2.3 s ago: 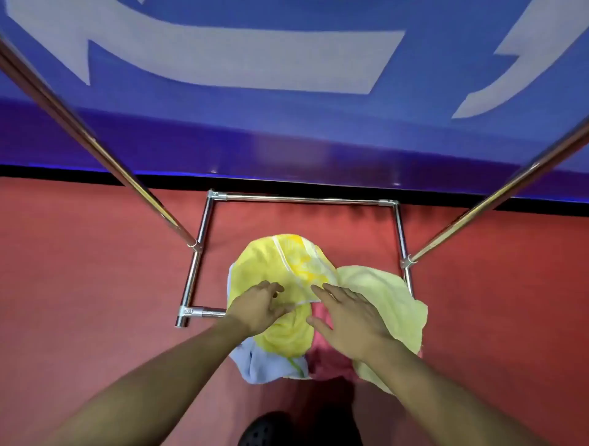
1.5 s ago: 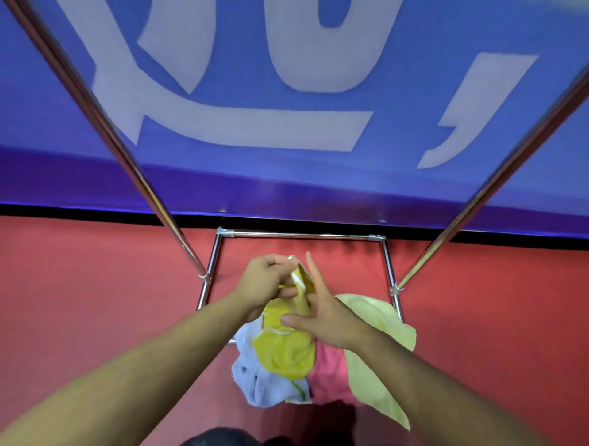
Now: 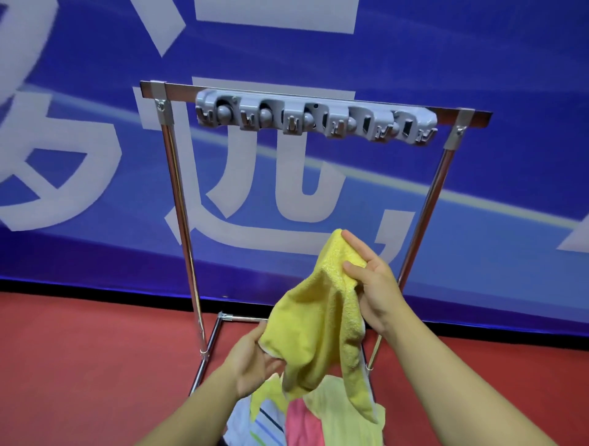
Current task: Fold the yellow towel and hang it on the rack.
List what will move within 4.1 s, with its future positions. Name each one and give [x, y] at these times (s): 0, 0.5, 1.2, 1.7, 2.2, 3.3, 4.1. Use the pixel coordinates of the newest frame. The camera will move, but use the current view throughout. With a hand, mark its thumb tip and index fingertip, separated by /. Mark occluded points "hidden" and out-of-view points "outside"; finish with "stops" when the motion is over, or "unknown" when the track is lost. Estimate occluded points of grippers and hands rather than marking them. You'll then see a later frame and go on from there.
yellow towel with orange patterned band: [320, 322] [299, 327] [298, 332] [297, 332] [300, 335] [297, 340] [302, 345]
left hand: [267, 324]/[285, 332] [231, 284]/[241, 302] [237, 297]/[236, 293] [238, 297]/[239, 287] [241, 296]/[235, 285] [226, 297]/[228, 296] [261, 291]/[259, 294]
right hand: [339, 265]/[339, 234] [366, 306]/[360, 301] [360, 316]/[358, 315] [356, 320]/[357, 312] [366, 311]/[368, 302] [374, 312]/[373, 310] [345, 297]/[346, 300]

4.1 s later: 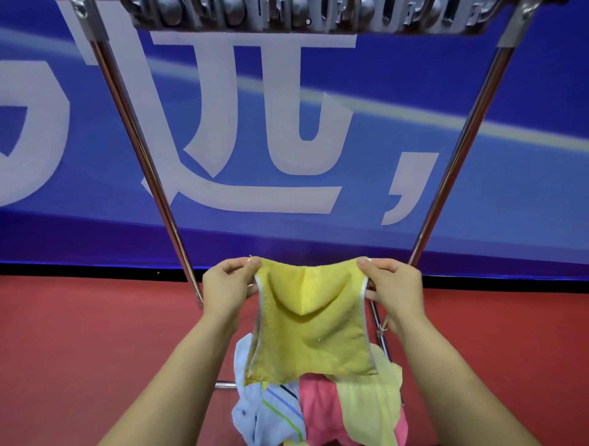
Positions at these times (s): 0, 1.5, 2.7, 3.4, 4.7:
yellow towel with orange patterned band: [311, 320] [324, 300] [324, 298] [343, 316] [312, 325]
left hand: [257, 261]/[255, 264] [294, 293]/[294, 275] [285, 267]/[288, 258] [314, 320]/[334, 287] [297, 302]/[284, 267]
right hand: [361, 261]/[362, 264] [338, 244]/[337, 247] [365, 243]/[363, 244] [358, 255]/[354, 258] [299, 297]/[308, 280]

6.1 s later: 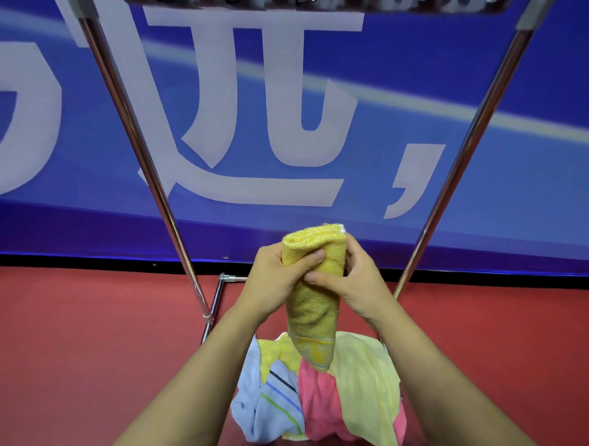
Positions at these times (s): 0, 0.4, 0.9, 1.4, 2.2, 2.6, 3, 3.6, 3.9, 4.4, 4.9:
yellow towel with orange patterned band: [314, 296] [308, 284] [294, 259] [309, 274] [312, 325] [322, 314] [326, 309] [305, 305] [311, 316] [326, 306] [298, 267]
left hand: [320, 252]/[323, 246] [312, 227]/[311, 230] [293, 191]/[292, 200] [314, 215]/[315, 222] [288, 272]/[282, 275] [291, 235]/[328, 261] [336, 275]/[339, 274] [320, 290]/[321, 279] [327, 300]/[329, 287] [338, 330]/[346, 286] [323, 289]/[314, 262]
right hand: [306, 277]/[319, 238] [295, 299]/[298, 286] [291, 337]/[290, 322] [293, 300]/[297, 288] [302, 298]/[295, 269] [331, 261]/[327, 226] [332, 258]/[332, 226] [325, 253]/[335, 239] [318, 269]/[322, 265] [333, 255]/[335, 254] [304, 262]/[304, 258]

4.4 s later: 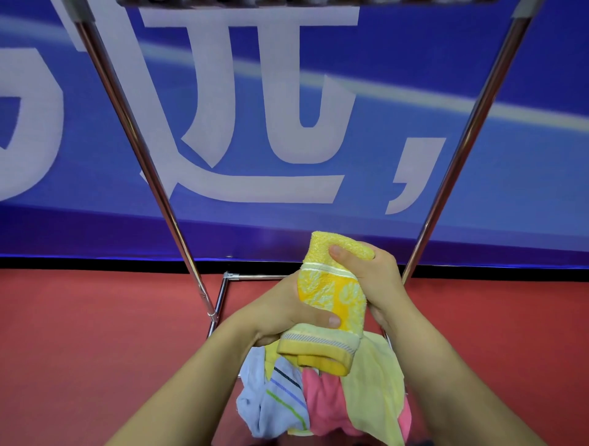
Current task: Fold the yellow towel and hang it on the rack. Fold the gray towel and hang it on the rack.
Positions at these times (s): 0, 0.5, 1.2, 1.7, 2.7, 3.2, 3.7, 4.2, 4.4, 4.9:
yellow towel with orange patterned band: [327, 302] [297, 264] [242, 143] outside [126, 70] stops
blue-gray towel with stripes: [270, 395] [270, 395] [270, 395] [270, 395] [270, 395] [270, 395] [270, 395] [292, 331] [300, 309] [319, 240]
left hand: [337, 325]/[345, 281] [322, 285]/[313, 259] [202, 146]/[227, 167] outside [187, 191]/[169, 180] [289, 325]/[283, 315] [287, 368]/[280, 369] [295, 288]/[289, 295] [292, 233]/[290, 244] [263, 97]/[280, 117]
right hand: [331, 251]/[334, 250] [303, 259]/[303, 255] [271, 147]/[261, 160] outside [250, 175]/[259, 149] [325, 339]/[323, 322] [317, 374]/[316, 356] [305, 352]/[321, 308] [300, 318]/[338, 274] [307, 269]/[352, 221]

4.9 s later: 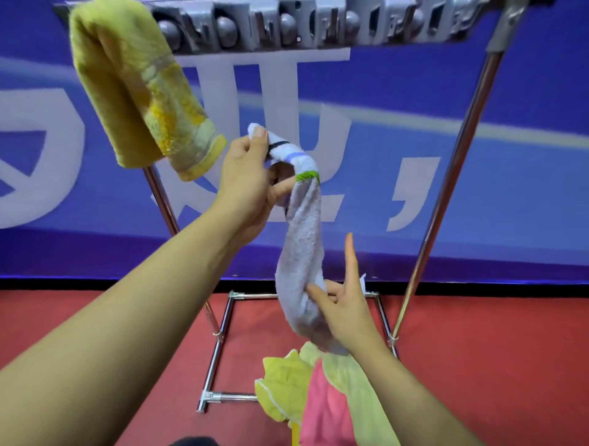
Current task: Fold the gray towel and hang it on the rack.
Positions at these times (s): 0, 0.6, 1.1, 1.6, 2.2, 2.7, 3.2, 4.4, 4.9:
blue-gray towel with stripes: [300, 253] [285, 327] [268, 320] [269, 310] [246, 328] [242, 327] [244, 322] [254, 375] [265, 383]
left hand: [261, 128]/[277, 145] [297, 297]/[316, 305] [298, 286]/[323, 295] [271, 281]/[283, 302] [275, 271]/[319, 289] [303, 291]/[312, 295] [260, 278]/[252, 284] [238, 295]/[241, 277] [238, 298]/[239, 305]
right hand: [306, 285]/[348, 238] [316, 274]/[311, 252] [307, 276]/[305, 255] [338, 271]/[325, 264] [324, 276]/[311, 259] [327, 275]/[315, 253] [384, 263]/[371, 260] [376, 290]/[380, 297] [382, 300]/[382, 299]

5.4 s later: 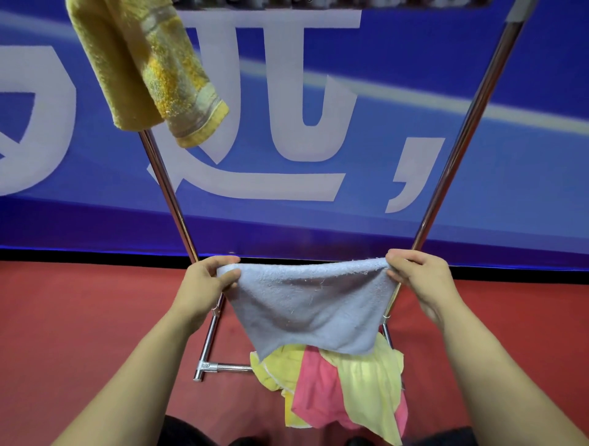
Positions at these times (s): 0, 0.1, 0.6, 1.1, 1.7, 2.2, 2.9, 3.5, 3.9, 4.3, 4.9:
blue-gray towel with stripes: [308, 305] [312, 302] [309, 307] [319, 308] [311, 304] [313, 321] [310, 278] [303, 292] [306, 300] stops
left hand: [237, 272]/[239, 260] [237, 275]/[240, 266] [249, 285]/[245, 269] [243, 286]/[238, 289] [240, 284]/[238, 271] [235, 286]/[230, 295] [220, 243]/[223, 248] [212, 239]/[216, 244] [237, 248]/[241, 263] [279, 246]/[288, 249] [294, 237]/[310, 244]
right hand: [387, 257]/[388, 254] [385, 260]/[389, 252] [388, 264]/[394, 250] [388, 268]/[392, 258] [377, 301]/[380, 292] [380, 298]/[388, 305] [393, 254]/[396, 258] [398, 245]/[396, 248] [369, 243]/[368, 249] [324, 249]/[320, 253] [304, 241]/[301, 242]

